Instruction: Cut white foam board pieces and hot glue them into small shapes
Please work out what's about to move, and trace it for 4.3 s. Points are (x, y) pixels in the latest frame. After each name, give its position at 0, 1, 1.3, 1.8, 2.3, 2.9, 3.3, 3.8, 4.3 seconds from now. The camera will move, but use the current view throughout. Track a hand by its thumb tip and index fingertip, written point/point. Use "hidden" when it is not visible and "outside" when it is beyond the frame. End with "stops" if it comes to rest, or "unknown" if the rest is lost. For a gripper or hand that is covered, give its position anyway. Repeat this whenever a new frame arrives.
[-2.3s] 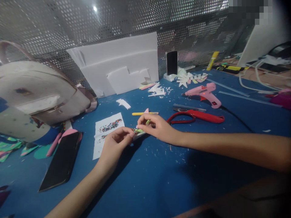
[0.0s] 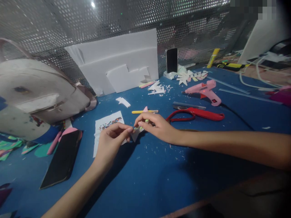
left hand: (133, 129)/(133, 131) (134, 128)/(135, 133) (134, 127)/(134, 131) (134, 127)/(133, 131) (135, 129)/(134, 133) (135, 129)/(134, 133) (135, 128)/(133, 133) (138, 133)/(135, 132) (136, 132)/(134, 133)
right hand: (139, 123)/(136, 127) (136, 127)/(138, 128) (135, 128)/(138, 129) stops

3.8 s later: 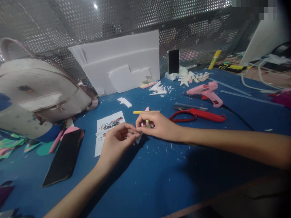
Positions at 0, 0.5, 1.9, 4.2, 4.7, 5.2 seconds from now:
left hand: (140, 133)/(137, 132) (138, 132)/(136, 133) (136, 129)/(136, 135) unknown

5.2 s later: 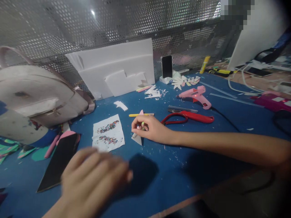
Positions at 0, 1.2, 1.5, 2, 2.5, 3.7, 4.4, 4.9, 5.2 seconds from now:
left hand: (123, 170)/(122, 161) (128, 134)/(132, 128) (129, 135)/(132, 128) (130, 133)/(131, 131) (129, 133)/(130, 133) (129, 132)/(130, 132) (130, 132)/(130, 134) stops
right hand: (133, 131)/(135, 132) (134, 129)/(135, 131) (134, 128)/(135, 130) (133, 130)/(135, 132) (133, 131)/(135, 132) (133, 129)/(134, 131) (133, 130)/(133, 131) (134, 125)/(133, 127) (143, 123)/(143, 126)

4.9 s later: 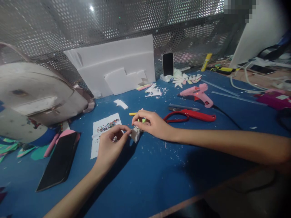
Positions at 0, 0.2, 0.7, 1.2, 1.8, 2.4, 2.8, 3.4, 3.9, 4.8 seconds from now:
pink hot glue gun: (198, 93) (198, 93) (198, 94) (193, 83) (158, 117) (157, 118) (157, 117) stops
right hand: (134, 123)/(134, 126) (144, 121)/(144, 125) (202, 100)/(204, 98) (189, 93)/(189, 98) (158, 127)/(171, 132) (156, 127)/(173, 133) (156, 127)/(173, 134) (156, 127)/(172, 133) (156, 128)/(169, 132) (156, 125)/(173, 131)

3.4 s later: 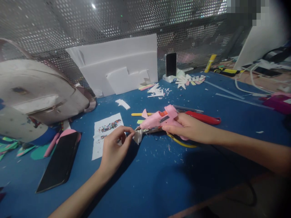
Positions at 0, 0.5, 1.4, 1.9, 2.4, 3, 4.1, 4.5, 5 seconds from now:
pink hot glue gun: (163, 119) (163, 118) (164, 117) (163, 120) (168, 118) (207, 77) (207, 91) stops
right hand: (161, 129)/(178, 136) (162, 130)/(174, 135) (162, 128)/(178, 134) (163, 131)/(175, 138) (167, 128)/(170, 136) (200, 88)/(206, 94) (219, 105)/(222, 101) (150, 125)/(143, 123) (139, 126)/(137, 127)

